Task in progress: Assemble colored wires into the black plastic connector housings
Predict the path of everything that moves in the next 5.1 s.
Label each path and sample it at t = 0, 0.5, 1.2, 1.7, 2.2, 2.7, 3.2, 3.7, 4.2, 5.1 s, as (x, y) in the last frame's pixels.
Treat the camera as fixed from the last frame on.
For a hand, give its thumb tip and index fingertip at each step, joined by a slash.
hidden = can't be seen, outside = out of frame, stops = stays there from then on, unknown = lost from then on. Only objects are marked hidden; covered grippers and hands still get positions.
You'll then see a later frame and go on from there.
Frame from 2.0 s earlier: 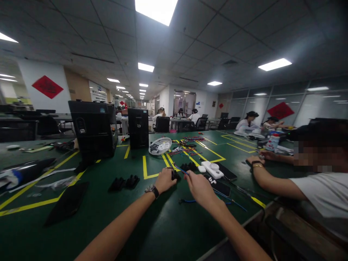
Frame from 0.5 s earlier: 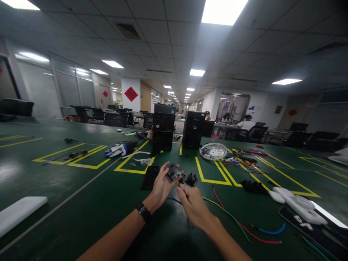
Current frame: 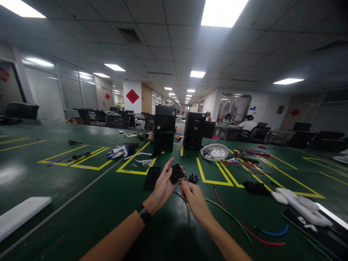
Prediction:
black plastic connector housing: (176, 173) (176, 176) (176, 180) (146, 149) (181, 156) (205, 180) (204, 183) stops
black plastic connector housing: (250, 186) (250, 186) (250, 186) (250, 186) (250, 186) (250, 186) (250, 186) (250, 186) (254, 184) (183, 182)
short blue wire: (180, 196) (182, 189) (191, 197) (197, 203) (162, 184) (130, 166) stops
green and yellow wire: (227, 212) (227, 212) (227, 212) (227, 212) (227, 212) (227, 212) (227, 212) hidden hidden (223, 202)
left hand: (172, 168)/(172, 158) (174, 170)/(177, 162) (174, 172)/(182, 174) (138, 145)/(149, 143) (177, 145)/(185, 145) (196, 172)/(198, 173) (196, 186)/(201, 182) (256, 167)/(253, 164) (269, 192)/(262, 179) (185, 176)/(185, 173)
right hand: (182, 181)/(183, 195) (180, 183)/(179, 196) (175, 187)/(176, 205) (175, 194)/(172, 207) unknown

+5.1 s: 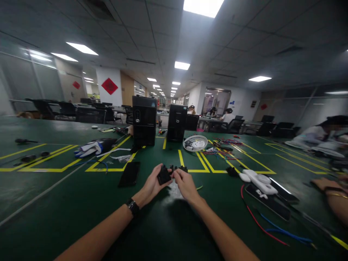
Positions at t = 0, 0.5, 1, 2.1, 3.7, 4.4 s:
black plastic connector housing: (164, 175) (163, 173) (164, 171) (166, 173) (165, 182) (200, 179)
green and yellow wire: (198, 188) (198, 193) (197, 195) (198, 193) (71, 198) (71, 198)
left hand: (164, 169)/(164, 166) (160, 167)/(163, 164) (168, 174)/(163, 161) (170, 175)/(166, 162) (156, 171)/(166, 171) (188, 199)/(191, 194)
right hand: (176, 173)/(174, 178) (170, 180)/(171, 190) (168, 181)/(169, 192) (168, 182)/(170, 195) (154, 189)/(151, 170) (207, 193)/(201, 179)

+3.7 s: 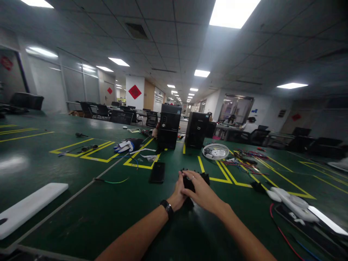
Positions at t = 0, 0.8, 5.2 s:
black plastic connector housing: (188, 184) (220, 186) (218, 183)
left hand: (181, 172)/(190, 174) (214, 203)/(216, 200) (243, 248)/(260, 251)
right hand: (183, 189)/(181, 171) (232, 201)/(226, 187) (269, 195)/(268, 190)

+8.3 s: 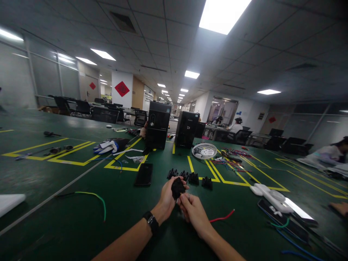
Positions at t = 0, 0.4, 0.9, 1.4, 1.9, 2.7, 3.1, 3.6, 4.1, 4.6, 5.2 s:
black plastic connector housing: (193, 178) (193, 178) (193, 178) (193, 178) (193, 178) (193, 178) (193, 178) (193, 178) (193, 178) (193, 178) (205, 182)
black plastic connector housing: (178, 188) (178, 187) (182, 190) (181, 192) (176, 191) (168, 183) (167, 182) hidden hidden hidden (187, 176)
black plastic connector housing: (172, 174) (172, 174) (172, 174) (172, 174) (172, 174) hidden hidden hidden hidden (183, 175) (190, 178)
black plastic connector housing: (184, 176) (184, 176) (184, 176) (184, 176) (184, 176) (184, 176) (184, 176) (184, 176) (184, 176) (184, 176) (197, 179)
red wire: (219, 219) (220, 218) (222, 220) (223, 221) (219, 220) (179, 202) (180, 200) (179, 179) (93, 188) stops
left hand: (176, 177)/(181, 178) (176, 175)/(181, 176) (180, 181)/(186, 183) (179, 182)/(184, 183) (175, 179)/(179, 182) (165, 173)/(170, 174) (164, 171)/(169, 173) unknown
right hand: (181, 193)/(179, 204) (181, 193)/(179, 203) (181, 197)/(180, 210) (181, 196)/(181, 211) (180, 202)/(179, 217) (177, 204)/(177, 216) (176, 202)/(176, 213) (171, 185)/(169, 194) (150, 166)/(150, 160) (214, 188)/(214, 181) (210, 189)/(210, 174)

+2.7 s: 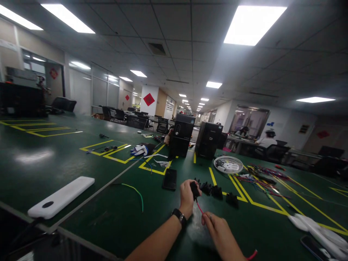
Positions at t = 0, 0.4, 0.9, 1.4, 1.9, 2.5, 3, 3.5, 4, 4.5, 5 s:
black plastic connector housing: (216, 192) (216, 192) (216, 192) (216, 192) (216, 192) (229, 198) (226, 196) (225, 196) (225, 197) (235, 197) (261, 205)
black plastic connector housing: (232, 200) (232, 200) (232, 200) (232, 200) (236, 200) (235, 201) (233, 199) (232, 199) (232, 198) (241, 198) (275, 211)
black plastic connector housing: (194, 190) (194, 189) hidden hidden hidden (210, 188) (208, 186) (206, 186) (207, 187) (219, 190) (226, 195)
black plastic connector housing: hidden hidden hidden hidden (207, 185) (213, 191) (212, 190) (211, 190) (212, 191) (223, 193) (239, 199)
black plastic connector housing: (206, 188) (206, 188) (206, 188) (206, 188) (206, 188) (219, 193) (219, 193) (218, 193) (219, 194) (230, 196) (250, 202)
red wire: (202, 212) (203, 210) (203, 189) (132, 183) stops
right hand: (203, 212)/(203, 224) (202, 209)/(202, 221) (202, 191)/(198, 200) (180, 172)/(179, 166) (241, 206)/(241, 198) (236, 206)/(235, 190) (233, 203)/(231, 189) (233, 202)/(231, 188) (233, 202)/(231, 187) (244, 196)/(243, 185) (316, 236)/(301, 224)

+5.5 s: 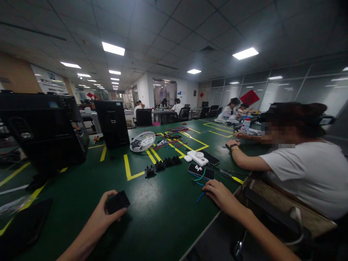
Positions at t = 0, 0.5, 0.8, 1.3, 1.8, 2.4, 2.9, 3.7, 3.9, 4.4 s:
black plastic connector housing: (117, 202) (114, 201) (104, 203) (99, 199) (95, 197) (97, 198) (90, 201) (99, 207) (101, 208) (103, 191)
blue wire: (202, 195) (174, 209) (133, 218) (116, 195) (102, 209) hidden hidden outside hidden hidden
left hand: (127, 205)/(119, 192) (108, 194)/(112, 191) (100, 194)/(101, 190) (91, 193)/(96, 189) (87, 191)/(96, 184) (92, 194)/(104, 183) (83, 193)/(96, 188) (100, 197)/(107, 192) (99, 201)/(103, 192) (101, 181)/(106, 181)
right hand: (207, 192)/(202, 191) (176, 198)/(170, 200) (143, 203)/(134, 211) (120, 193)/(120, 195) (105, 197)/(108, 207) (109, 200)/(112, 211) (100, 206)/(103, 217) outside outside (150, 177)/(144, 168)

